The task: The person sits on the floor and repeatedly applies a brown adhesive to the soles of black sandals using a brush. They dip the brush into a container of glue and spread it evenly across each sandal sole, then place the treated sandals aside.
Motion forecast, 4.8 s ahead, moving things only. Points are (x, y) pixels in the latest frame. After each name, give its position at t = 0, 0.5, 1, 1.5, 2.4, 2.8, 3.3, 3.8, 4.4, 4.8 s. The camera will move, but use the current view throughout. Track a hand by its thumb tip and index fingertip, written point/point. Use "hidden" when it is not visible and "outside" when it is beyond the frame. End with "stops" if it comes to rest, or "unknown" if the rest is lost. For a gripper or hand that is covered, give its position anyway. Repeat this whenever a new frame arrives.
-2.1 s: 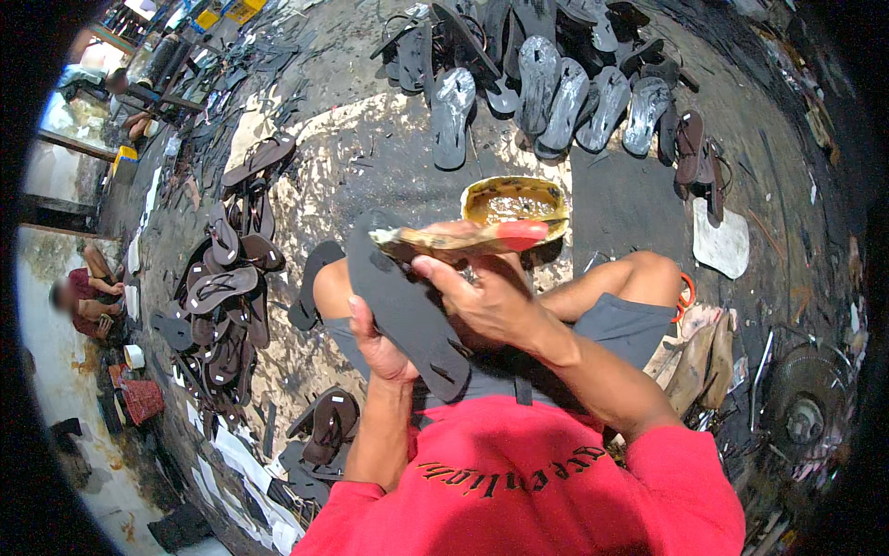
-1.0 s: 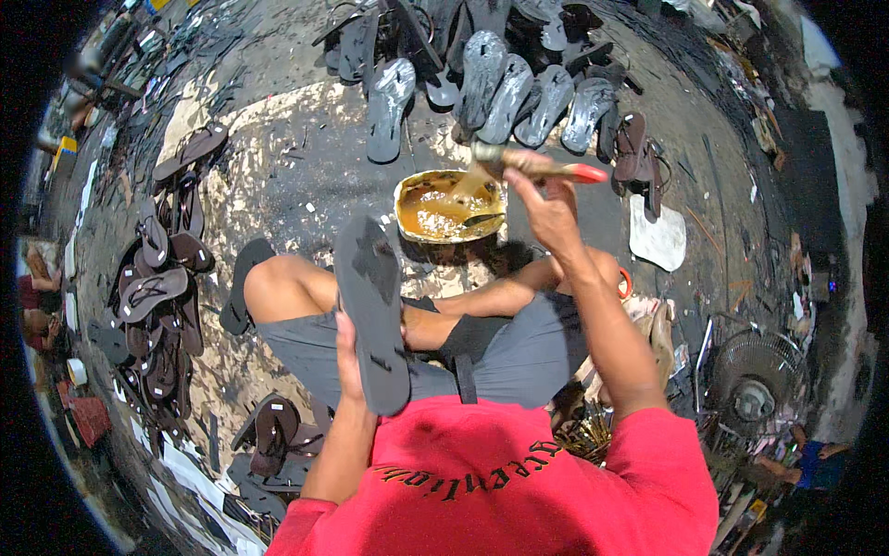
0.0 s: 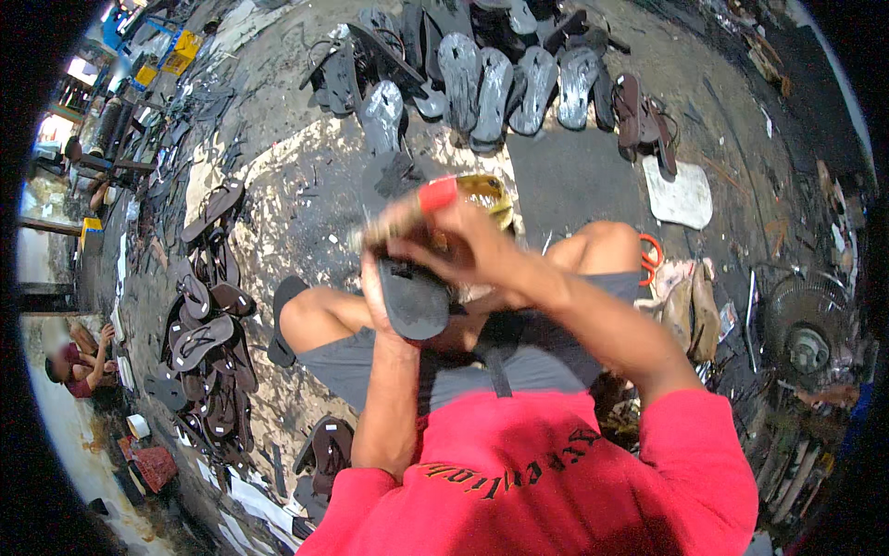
glue brush with red-tipped handle: (406, 213) (572, 166) (469, 185) (538, 178) (423, 186) (509, 150) (458, 195) (421, 204) (644, 204) (552, 149)
black-soled sandal: (406, 250) (426, 98) stops
black-soled sandal: (331, 452) (287, 386) (254, 317) (298, 331) (395, 327) (421, 364) (395, 232) (423, 232) hidden hidden
left hand: (355, 243)/(406, 214) (279, 191)/(269, 181) (269, 352)/(246, 340) (325, 333)/(273, 297) (343, 322)/(392, 278) (377, 374)/(430, 347) (344, 236)/(387, 212) (372, 228)/(418, 201) (429, 125)/(450, 126) (317, 448)/(301, 443)
right hand: (403, 257)/(390, 231) (536, 185)/(539, 166) (464, 201)/(473, 190) (541, 184)/(546, 170) (424, 223)/(422, 207) (488, 183)/(489, 168) (429, 237)/(427, 221) (420, 243)/(416, 219) (609, 215)/(612, 202) (534, 157)/(540, 164)

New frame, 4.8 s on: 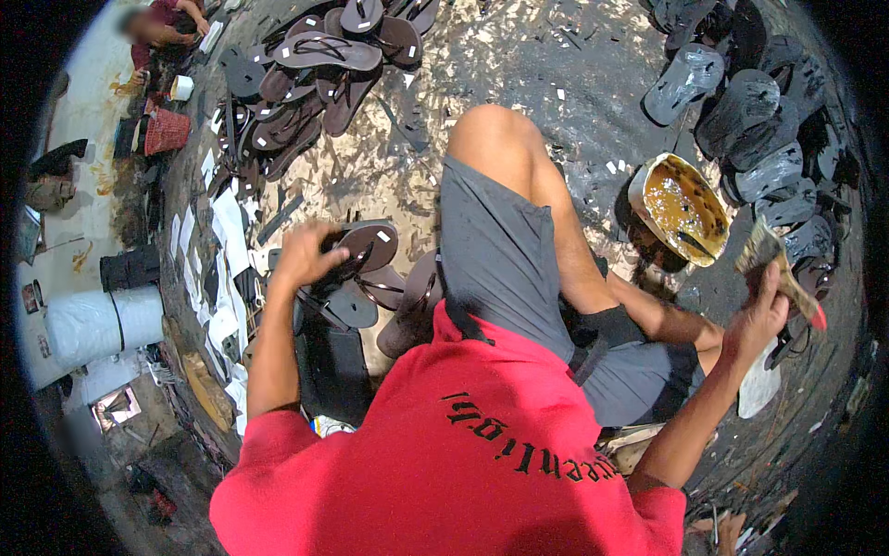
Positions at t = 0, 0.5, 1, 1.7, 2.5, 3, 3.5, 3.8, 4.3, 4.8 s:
glue brush with red-tipped handle: (781, 275) (714, 200) (757, 243) (747, 232) (717, 205) (822, 388) (811, 370) (779, 254) (763, 226) (775, 288)
black-soled sandal: (356, 252) (436, 209) (608, 224) (589, 287) (645, 219) (769, 207) (794, 205) (807, 204) (824, 203) (824, 203)
black-soled sandal: hidden hidden (342, 212) (342, 212) (342, 212) (342, 212) (342, 212) (340, 212) (319, 144) (501, 165)
left hand: (347, 241)/(333, 221) (391, 189)/(387, 161) (552, 161)/(584, 150) (538, 231)/(608, 241) (615, 140)/(666, 164) (800, 173)/(804, 202) (457, 76)/(458, 82) (327, 243)/(315, 204) (284, 147)/(281, 129) (510, 187)/(451, 106)
right hand: (772, 264)/(761, 265) (698, 210)/(706, 202) (733, 235)/(725, 212) (718, 232)/(720, 215) (671, 231)/(689, 203) (808, 352)/(824, 344) (809, 357)/(798, 351) (761, 247)/(755, 244) (728, 220)/(734, 211) (761, 274)/(765, 263)

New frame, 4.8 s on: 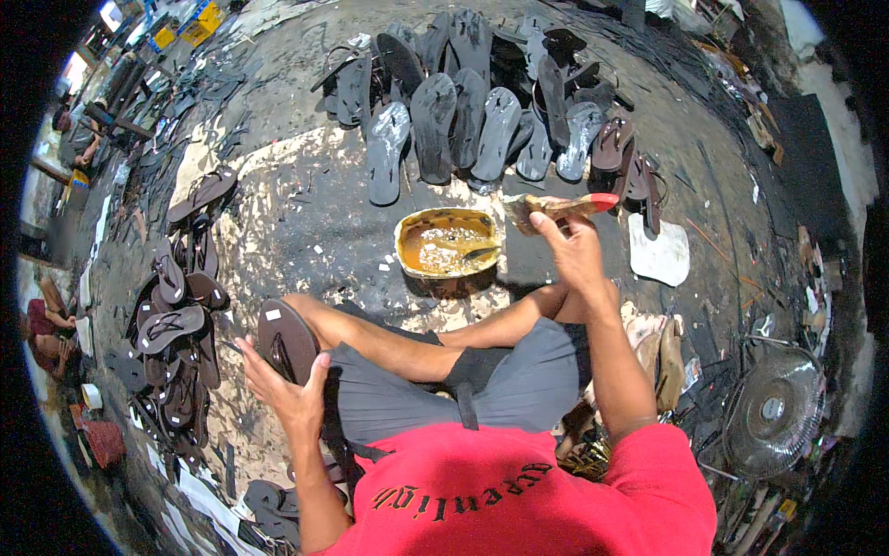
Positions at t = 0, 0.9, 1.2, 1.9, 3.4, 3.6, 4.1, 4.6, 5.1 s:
glue brush with red-tipped handle: (560, 208) (376, 301) (416, 225) (412, 331) (534, 174) (462, 220) (552, 206) (407, 231) (389, 300)
black-soled sandal: (289, 347) (359, 356) (376, 372) (324, 281) hidden hidden (536, 117) stops
black-soled sandal: (308, 466) (308, 466) (308, 466) (308, 466) (318, 468) (243, 386) (288, 338) (373, 338) (362, 345)
left hand: (316, 351)/(244, 331) (286, 333)/(322, 300) (310, 355)/(361, 322) (287, 279)/(337, 253) (311, 465)/(301, 470) (243, 393)/(226, 379) (316, 356)/(256, 310) (299, 326)/(345, 290) (299, 322)/(341, 282)
right hand: (535, 218)/(535, 205) (362, 347)/(351, 324) (399, 257)/(395, 244) (380, 351)/(370, 328) (519, 189)/(518, 179) (457, 237)/(462, 225) (543, 207)/(543, 200) (371, 282)/(370, 259) (363, 306)/(353, 285)

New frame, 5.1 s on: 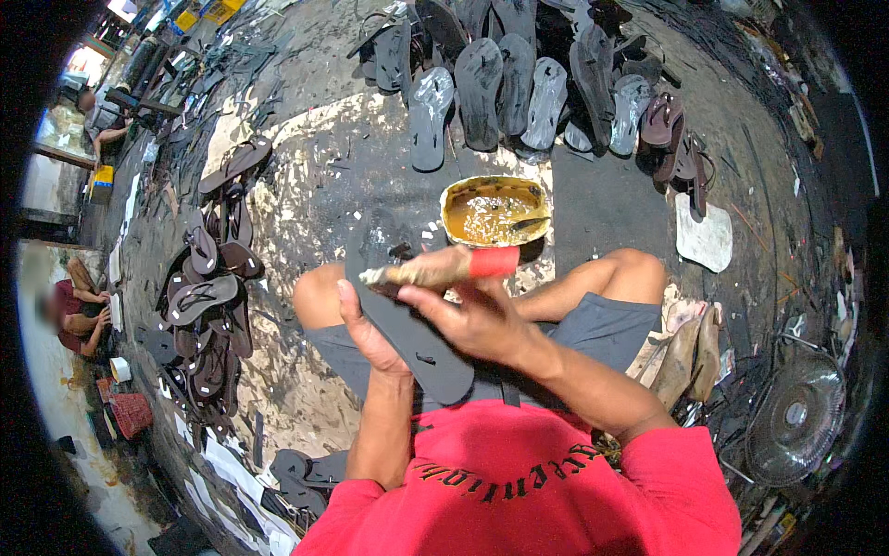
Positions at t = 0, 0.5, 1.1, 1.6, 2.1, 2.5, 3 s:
glue brush with red-tipped handle: (438, 270) (549, 206) (429, 208) (478, 289) (679, 244) (628, 151) (500, 197)
black-soled sandal: (406, 317) (408, 314) (423, 263) (400, 237) hidden hidden hidden
black-soled sandal: (367, 437) (367, 437) (367, 437) (367, 437) (367, 437) (367, 437) (292, 384)
left hand: (337, 291)/(383, 249) (361, 310)/(418, 290) (346, 243)/(405, 221) (358, 234)/(406, 219) (473, 67)/(490, 68) (301, 415)/(302, 418) (287, 396)/(278, 384)
right hand: (409, 276)/(399, 253) (483, 239)/(481, 226) (416, 280)/(413, 256) (445, 316)/(437, 299) (645, 246)/(651, 225) (615, 156)/(617, 163) (490, 216)/(508, 205)

